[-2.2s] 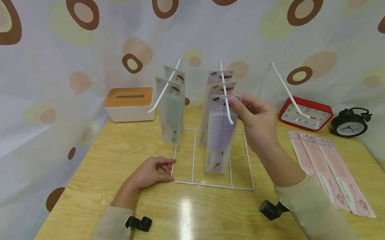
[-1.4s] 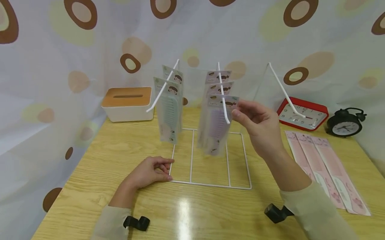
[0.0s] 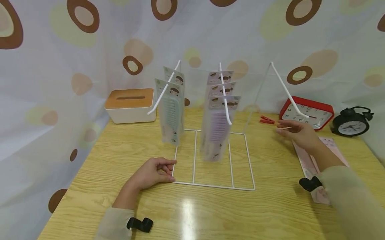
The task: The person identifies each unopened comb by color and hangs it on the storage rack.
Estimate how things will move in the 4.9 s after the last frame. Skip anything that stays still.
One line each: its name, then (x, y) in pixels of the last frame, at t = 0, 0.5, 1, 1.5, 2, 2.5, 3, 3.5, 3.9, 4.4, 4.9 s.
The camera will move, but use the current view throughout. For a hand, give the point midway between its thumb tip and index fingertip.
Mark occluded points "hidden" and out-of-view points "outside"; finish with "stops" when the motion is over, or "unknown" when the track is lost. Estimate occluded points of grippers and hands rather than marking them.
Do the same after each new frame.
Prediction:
packaged pink comb: (307, 166) (307, 166) (306, 163) (307, 166) (304, 164) (307, 163) (299, 160) (297, 164) (293, 162) (273, 132) (268, 113)
right hand: (279, 127) (291, 130) (289, 133) (291, 127) (303, 118) (320, 121) (319, 128) (313, 114) (309, 111) (291, 91) (281, 74)

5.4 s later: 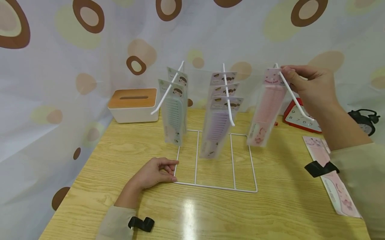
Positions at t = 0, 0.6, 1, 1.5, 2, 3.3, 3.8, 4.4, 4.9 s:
packaged pink comb: (267, 109) (265, 103) stops
packaged pink comb: (330, 175) (330, 175) (330, 175) (330, 175) (330, 175) (325, 177) (309, 163) (293, 157) (276, 136)
right hand: (284, 71) (294, 79) (303, 102) (311, 130) (311, 140) (329, 128) (335, 139) (317, 117) (299, 98)

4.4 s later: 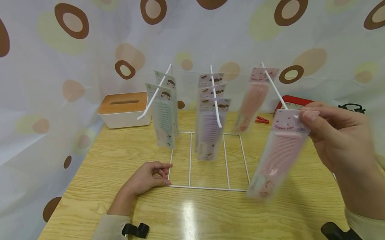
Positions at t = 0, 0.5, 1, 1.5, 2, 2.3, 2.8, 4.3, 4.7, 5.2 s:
packaged pink comb: (279, 155) (264, 135) (256, 119) (255, 114) stops
packaged pink comb: (338, 172) (338, 172) (338, 172) (338, 172) (338, 172) (338, 172) (338, 172) (324, 182) (318, 172) (305, 144)
right hand: (302, 114) (285, 97) (277, 84) (277, 83) (290, 92) (299, 107) (316, 128) (311, 139) (326, 127) (327, 130)

